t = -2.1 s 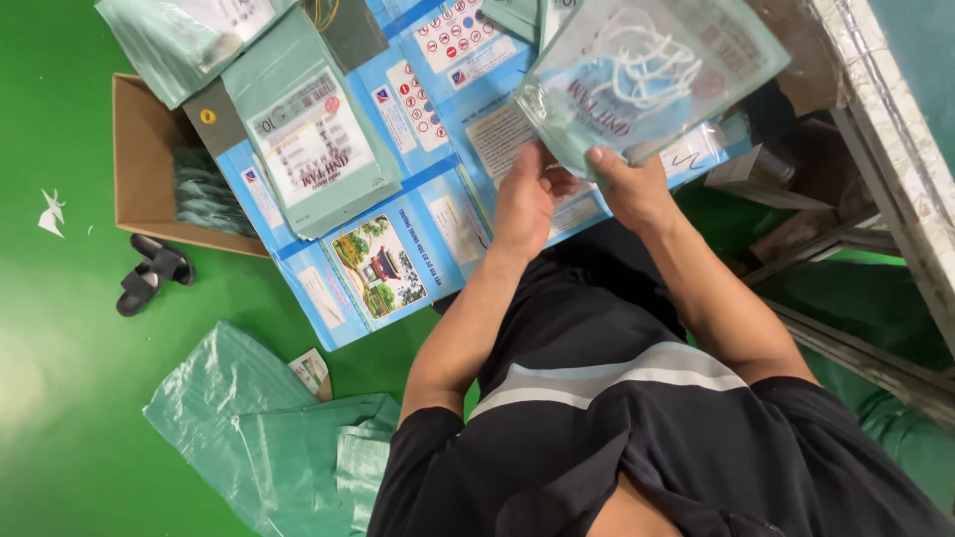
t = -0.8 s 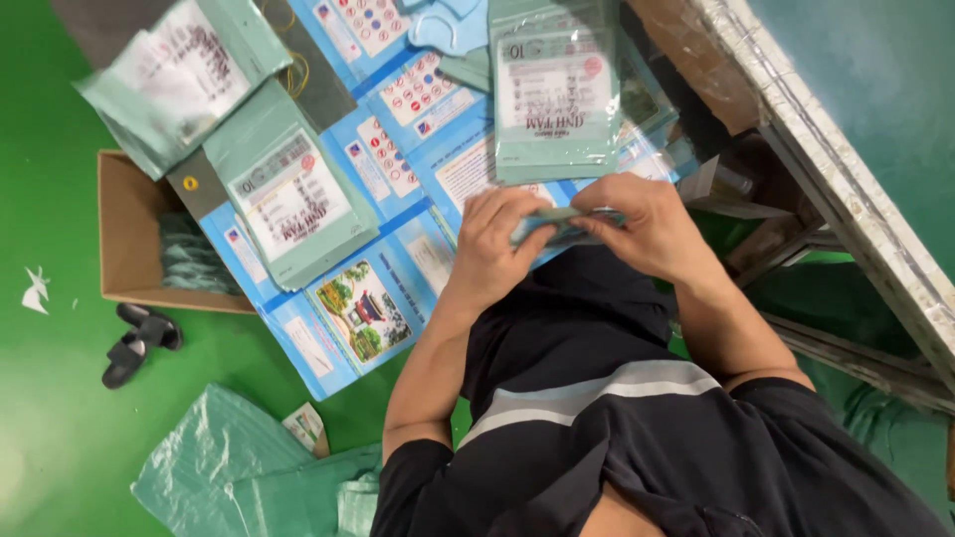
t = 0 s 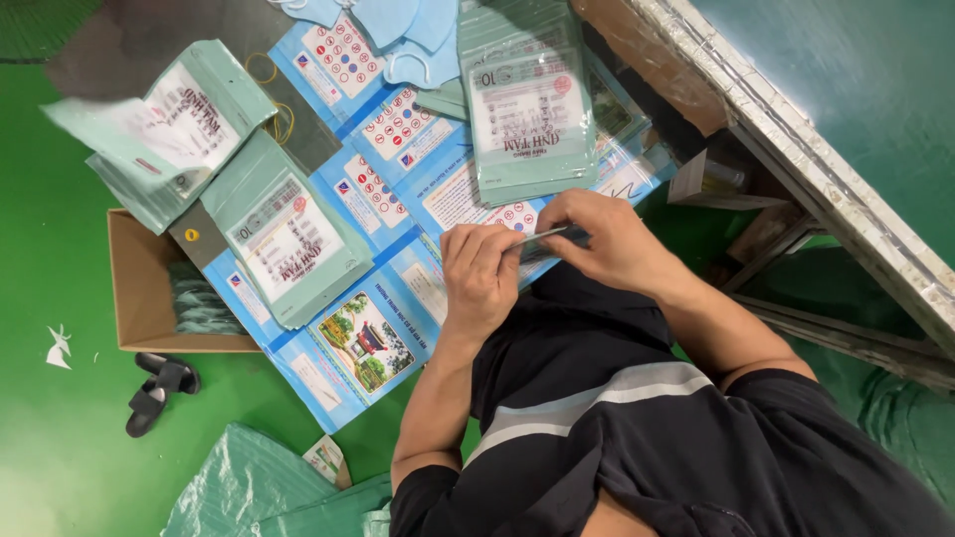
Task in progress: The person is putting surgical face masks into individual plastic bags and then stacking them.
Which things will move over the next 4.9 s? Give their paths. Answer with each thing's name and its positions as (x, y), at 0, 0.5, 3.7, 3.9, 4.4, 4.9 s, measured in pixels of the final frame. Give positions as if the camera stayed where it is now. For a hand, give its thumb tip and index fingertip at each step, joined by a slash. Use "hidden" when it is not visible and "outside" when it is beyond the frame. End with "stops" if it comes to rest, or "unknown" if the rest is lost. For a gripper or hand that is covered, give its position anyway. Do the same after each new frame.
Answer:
green plastic bag filled with masks: (543, 246) (559, 242) outside outside outside hidden
stack of blue face masks: hidden hidden outside outside outside (437, 88)
left hand: (520, 242)/(517, 236) (525, 238)/(518, 234) (789, 16)/outside (787, 18)/outside (781, 0)/outside (431, 91)/(421, 94)
right hand: (545, 242)/(546, 223) (574, 226)/(575, 216) unknown

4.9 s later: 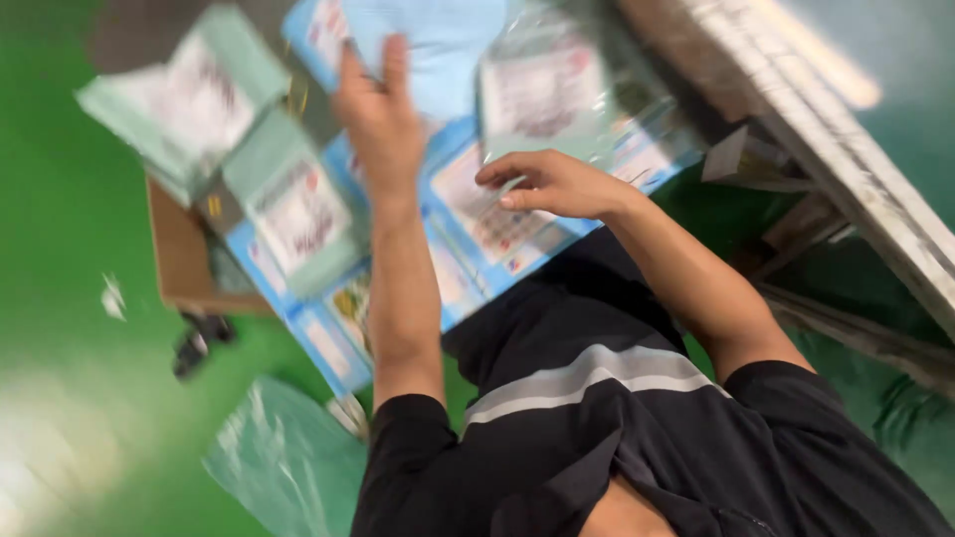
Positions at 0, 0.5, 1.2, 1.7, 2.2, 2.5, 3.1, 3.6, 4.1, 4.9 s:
stack of blue face masks: (425, 48) (434, 225) (355, 206) (350, 205) (353, 202) (475, 199) (483, 223) (490, 199) (488, 173) (500, 274)
green printed plastic bag: (543, 90) (543, 90) (552, 79) (556, 69) (563, 75) (509, 122) (462, 152) (512, 132) (505, 156) (505, 263)
left hand: (417, 51)/(411, 54) (429, 239)/(351, 214) (329, 222)/(343, 200) (333, 221)/(340, 199) (345, 224)/(353, 200) (434, 212)/(436, 183) (460, 224)/(459, 203) (456, 225)/(459, 202) (421, 226)/(440, 208) (476, 269)/(464, 259)
right hand: (509, 204)/(487, 165) (449, 230)/(431, 199) (560, 151)/(538, 143) (581, 142)/(561, 132) (549, 152)/(540, 143) (505, 181)/(491, 172) (474, 220)/(470, 200) (495, 175)/(502, 148) (479, 249)/(485, 226) (497, 257)/(494, 245)

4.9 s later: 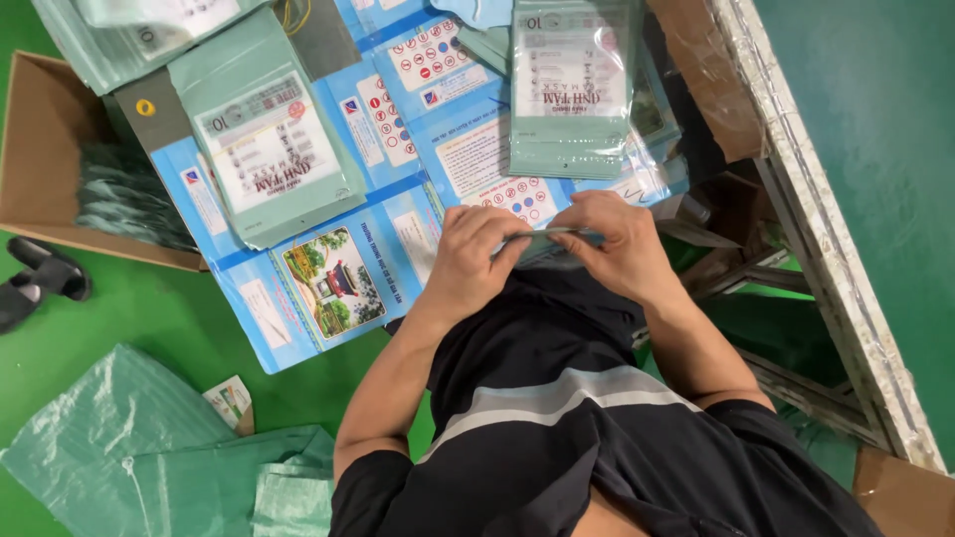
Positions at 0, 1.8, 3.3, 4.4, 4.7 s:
stack of blue face masks: (545, 254) hidden outside stops
green printed plastic bag: (545, 245) hidden outside stops
stack of blue face masks: hidden hidden (839, 54) (815, 69) (722, 63)

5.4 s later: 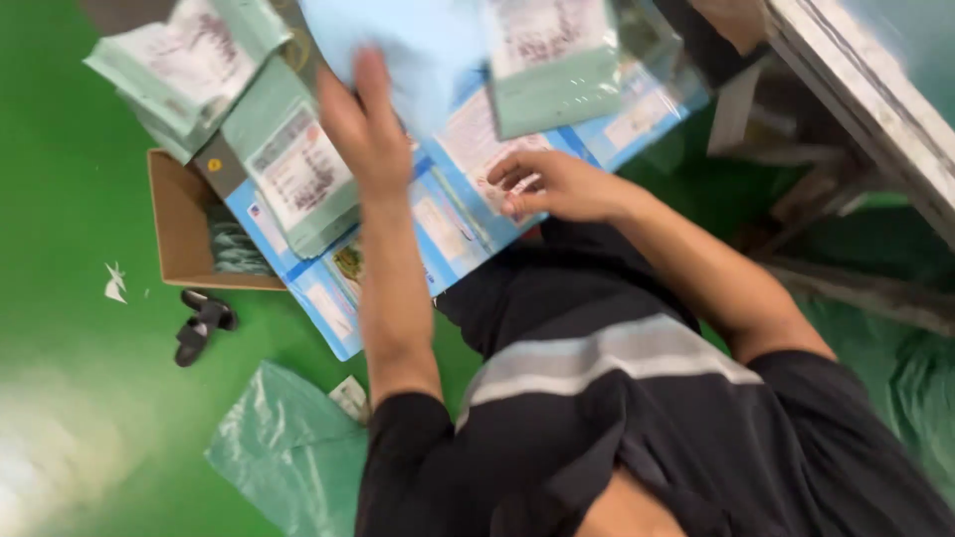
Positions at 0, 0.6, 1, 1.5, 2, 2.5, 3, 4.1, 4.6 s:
stack of blue face masks: (400, 52) (446, 194) (430, 198) (388, 176) (383, 176) (382, 176) (481, 177) (500, 151) (518, 118)
green printed plastic bag: (552, 48) (552, 48) (552, 48) (571, 49) (575, 44) (592, 38) (529, 93) (572, 66) (562, 98)
left hand: (385, 62)/(388, 51) (456, 207)/(389, 168) (418, 208)/(408, 205) (377, 200)/(383, 185) (376, 205)/(381, 190) (380, 201)/(386, 185) (461, 183)/(470, 182) (488, 191)/(496, 186) (449, 168)/(466, 148)
right hand: (505, 205)/(490, 174) (452, 208)/(444, 161) (458, 215)/(450, 153) (545, 94)/(518, 87) (556, 88)/(538, 86) (553, 105)/(552, 103) (490, 132)/(484, 123) (505, 143)/(508, 107) (500, 182)/(506, 153)

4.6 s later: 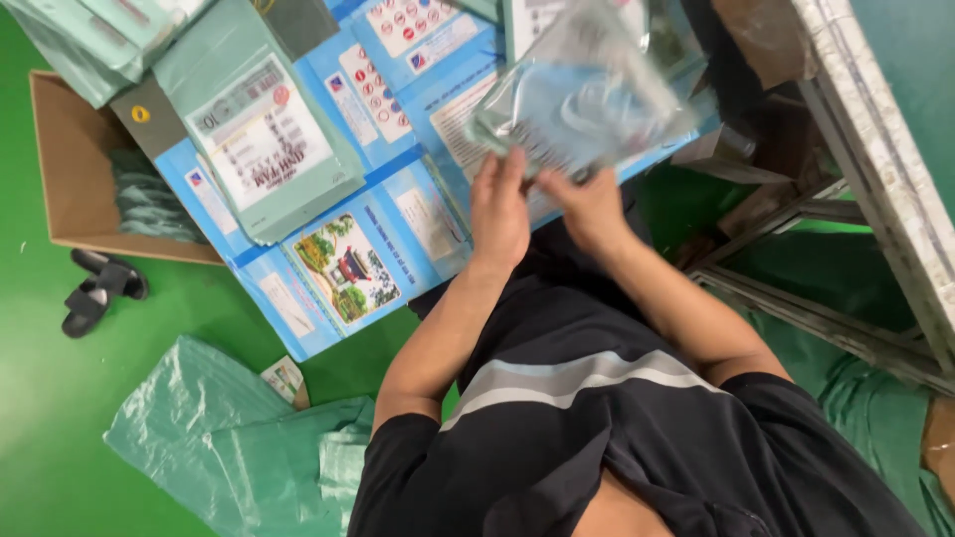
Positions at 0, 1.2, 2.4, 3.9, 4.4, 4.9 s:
stack of blue face masks: (582, 112) (610, 229) hidden hidden hidden hidden
green printed plastic bag: (585, 97) (623, 223) (604, 234) hidden hidden hidden
left hand: (501, 154)/(519, 134) (567, 220)/(568, 196) (566, 230)/(584, 220) outside (768, 3)/outside outside
right hand: (547, 176)/(551, 147) (620, 225)/(624, 205) (614, 236)/(610, 231) outside unknown

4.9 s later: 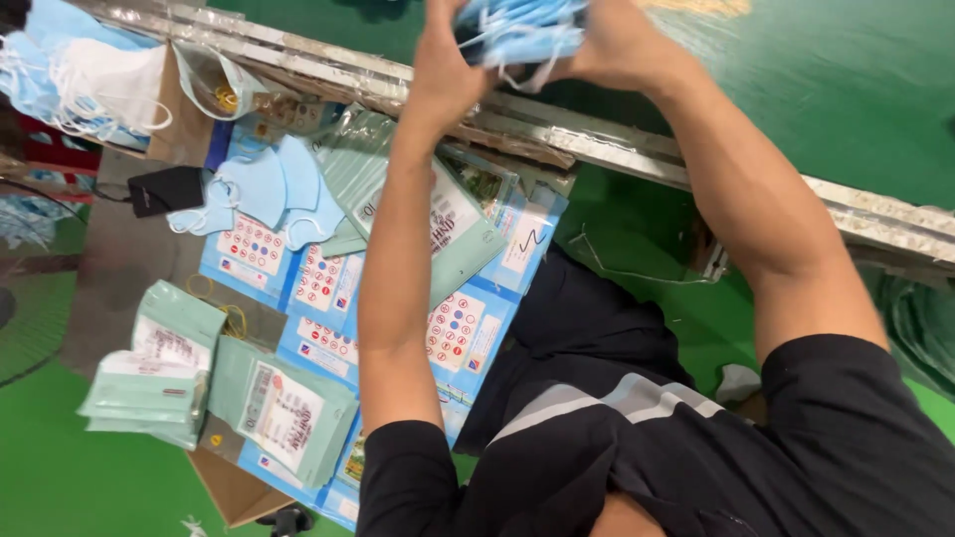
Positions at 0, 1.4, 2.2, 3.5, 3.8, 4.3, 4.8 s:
stack of blue face masks: (525, 30) (229, 491) outside outside outside (301, 524) (311, 521)
green printed plastic bag: (440, 221) (440, 221) (440, 221) (380, 300) (375, 304) (346, 362) (344, 373)
left hand: (507, 47)/outside (284, 390)/(267, 383) (401, 392)/(364, 384) (317, 435)/(313, 410) (321, 438)/(317, 407) (382, 389)/(390, 364) (386, 379)/(384, 365)
right hand: (523, 87)/(521, 36) (397, 441)/(367, 398) (405, 409)/(348, 373) (421, 317)/(414, 321) (414, 324)/(412, 326) (404, 365)/(395, 362) (398, 378)/(379, 376)

